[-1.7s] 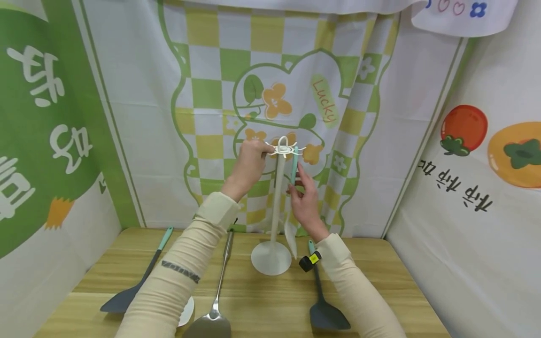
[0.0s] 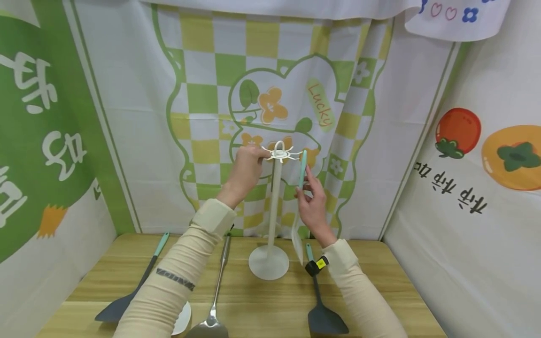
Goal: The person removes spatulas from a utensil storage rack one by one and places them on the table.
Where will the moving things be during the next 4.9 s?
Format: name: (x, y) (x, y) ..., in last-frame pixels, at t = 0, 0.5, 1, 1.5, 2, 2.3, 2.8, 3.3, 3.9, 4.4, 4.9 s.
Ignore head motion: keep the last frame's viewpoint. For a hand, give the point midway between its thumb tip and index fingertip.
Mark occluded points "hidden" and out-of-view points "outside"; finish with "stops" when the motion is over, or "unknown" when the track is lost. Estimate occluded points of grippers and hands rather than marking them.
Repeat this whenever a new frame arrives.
white spatula with mint handle: (299, 206) (303, 207) (304, 212) (308, 216) (315, 222) (320, 226) (326, 233) (330, 239) (336, 246) (338, 251) (340, 257)
right hand: (293, 176) (297, 179) (299, 182) (304, 186) (310, 190) (313, 193) (319, 200) (323, 205) (327, 211) (329, 217) (330, 221)

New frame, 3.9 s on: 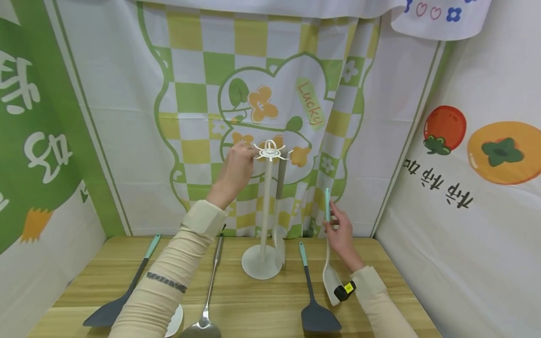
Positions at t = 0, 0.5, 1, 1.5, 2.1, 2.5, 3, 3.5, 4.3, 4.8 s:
white spatula with mint handle: (328, 244) (333, 252) (330, 257) (327, 259) (326, 266) (324, 270) (322, 272) (321, 274) (321, 279) (322, 283)
right hand: (319, 209) (321, 215) (322, 220) (323, 222) (325, 229) (324, 233) (323, 237) (323, 239) (322, 246) (322, 251)

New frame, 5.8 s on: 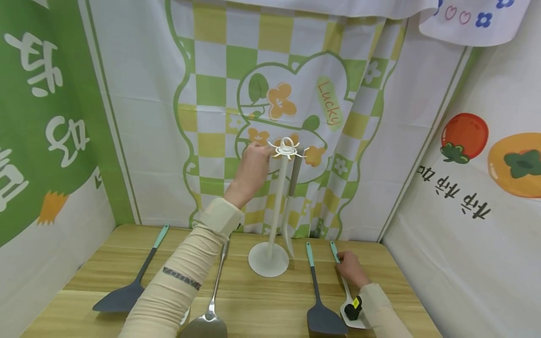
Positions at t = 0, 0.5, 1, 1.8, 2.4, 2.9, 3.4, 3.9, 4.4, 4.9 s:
white spatula with mint handle: (345, 283) (359, 306) stops
white spatula with gray-brown handle: (290, 202) (290, 202) (290, 202) (289, 200) (294, 205) (296, 206) (299, 205) (307, 208) (315, 213) (329, 217)
right hand: (328, 258) (314, 237) (294, 202) (287, 179) (290, 181) (292, 179) (296, 176) (303, 177) (311, 182) (325, 186)

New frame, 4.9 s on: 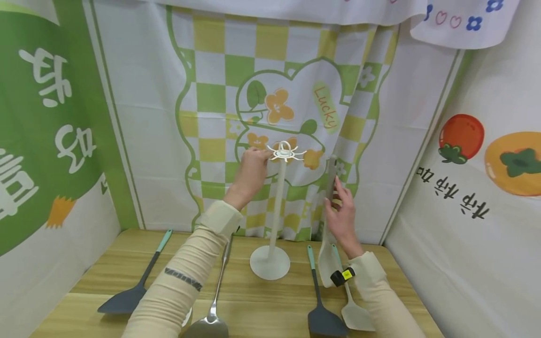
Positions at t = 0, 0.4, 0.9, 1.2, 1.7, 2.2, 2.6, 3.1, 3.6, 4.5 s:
white spatula with gray-brown handle: (327, 218) (340, 223) (352, 230) (359, 234) (364, 240) (370, 245) (373, 250) (379, 253) (383, 260) (381, 273)
right hand: (323, 187) (333, 191) (345, 195) (350, 199) (356, 204) (360, 208) (362, 211) (369, 214) (372, 221) (367, 235)

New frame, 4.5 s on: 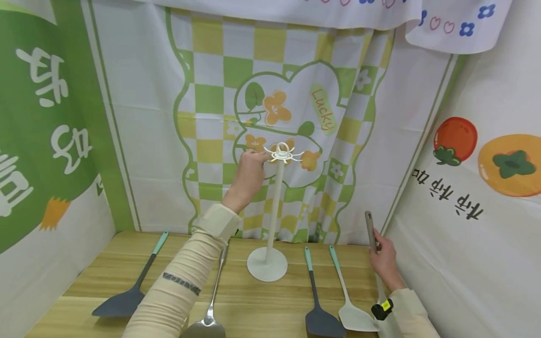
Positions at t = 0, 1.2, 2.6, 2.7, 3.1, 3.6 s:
white spatula with gray-brown handle: (378, 274) (376, 282) (371, 285) stops
right hand: (363, 236) (357, 245) (354, 260) stops

